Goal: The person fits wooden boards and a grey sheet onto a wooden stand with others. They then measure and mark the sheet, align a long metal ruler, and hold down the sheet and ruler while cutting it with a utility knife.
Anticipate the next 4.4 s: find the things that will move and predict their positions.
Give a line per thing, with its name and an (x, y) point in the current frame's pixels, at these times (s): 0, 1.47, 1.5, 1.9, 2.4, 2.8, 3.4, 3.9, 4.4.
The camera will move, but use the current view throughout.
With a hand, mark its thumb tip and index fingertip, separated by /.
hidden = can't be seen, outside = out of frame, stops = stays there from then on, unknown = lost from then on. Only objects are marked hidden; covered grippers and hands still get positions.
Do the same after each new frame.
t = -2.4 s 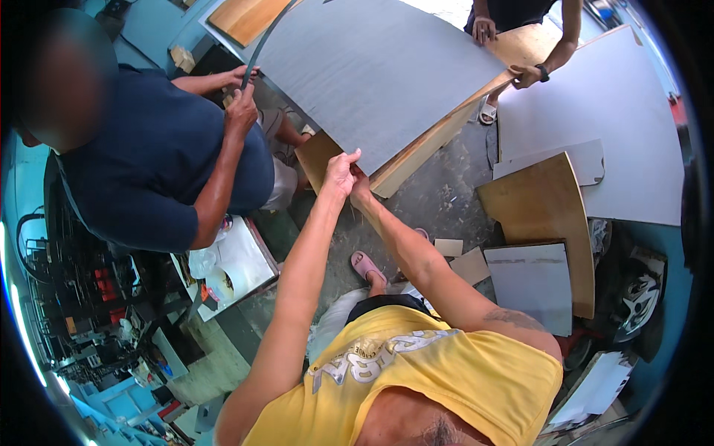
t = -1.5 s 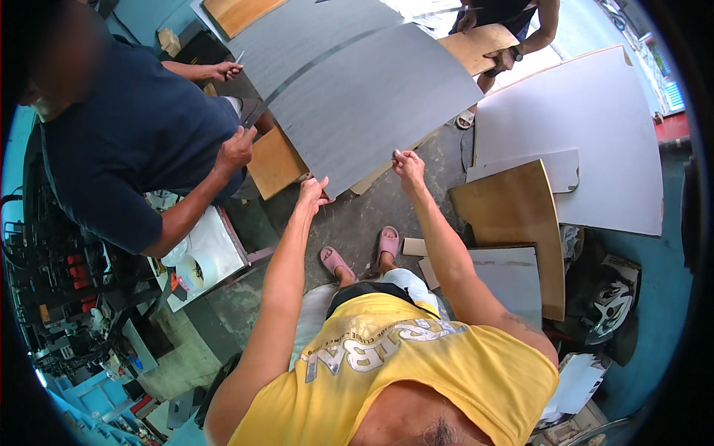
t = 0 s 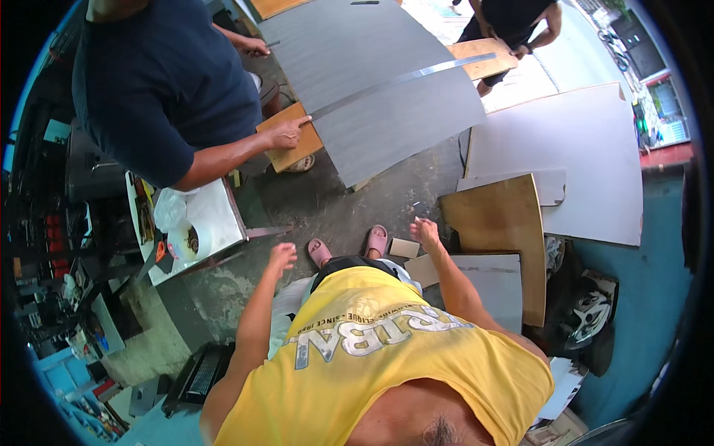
long metal ruler: (402, 78) (402, 78) (402, 78) (402, 78) (402, 78) (402, 78) (378, 85) (369, 94) (367, 95)
left hand: (294, 248)/(294, 246) (270, 259)/(269, 257) (270, 260)/(269, 258) (271, 262)/(271, 261) (277, 240)/(276, 236) (276, 214)/(274, 208) (304, 127)/(298, 115) (304, 130)/(299, 123) (303, 127)/(298, 120)
right hand: (416, 217)/(415, 219) (383, 242)/(386, 241) (382, 241)/(385, 240) (380, 243)/(385, 243) (382, 247)/(387, 247) (376, 243)/(383, 237) (360, 109)/(358, 95) (355, 109)/(353, 96) (355, 107)/(353, 95)

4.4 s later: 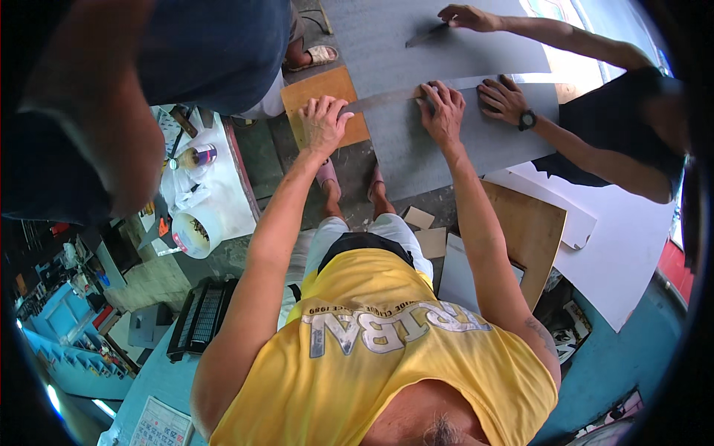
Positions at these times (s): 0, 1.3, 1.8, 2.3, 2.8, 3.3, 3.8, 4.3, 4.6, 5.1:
long metal ruler: (441, 86) (524, 83) (553, 68) (568, 67) (578, 74) (586, 84) (604, 92) (546, 81) (565, 76) (560, 62)
utility knife: (427, 36) (427, 36) (427, 36) (427, 36) (427, 36) (427, 36) (427, 36) (427, 36) (498, 30) (573, 50)
left hand: (350, 115)/(345, 105) (421, 119)/(418, 98) (455, 116)/(450, 88) (449, 119)/(459, 88) (451, 120)/(456, 89) (452, 124)/(457, 89) unknown
right hand: (424, 102)/(426, 86) (464, 99)/(466, 84) (462, 105)/(465, 86) (459, 109)/(464, 85) (460, 110)/(462, 86) (461, 108)/(461, 87) (463, 104)/(466, 86) (467, 51)/(457, 57) (466, 27)/(455, 33) (522, 63)/(506, 57)

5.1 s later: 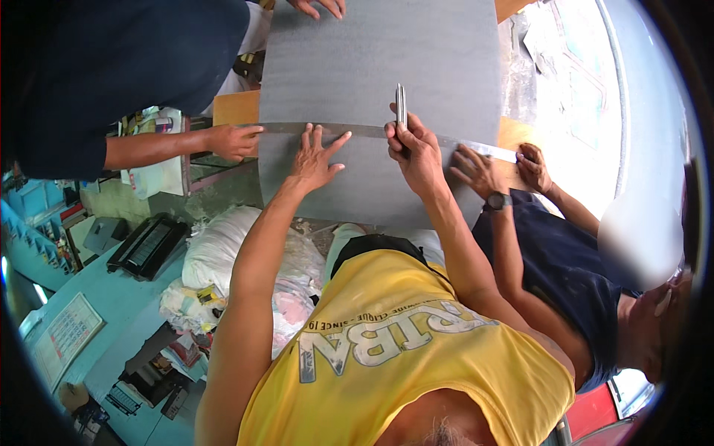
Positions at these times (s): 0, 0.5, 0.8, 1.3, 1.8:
long metal ruler: (377, 133) (369, 132) (368, 132) (367, 132) (362, 130)
utility knife: (402, 116) (386, 124) (376, 125) (373, 128) (360, 136)
right hand: (406, 123)/(394, 112) (389, 136)/(376, 124) (381, 137)/(367, 127) (380, 141)/(363, 129) (369, 142)/(353, 140)

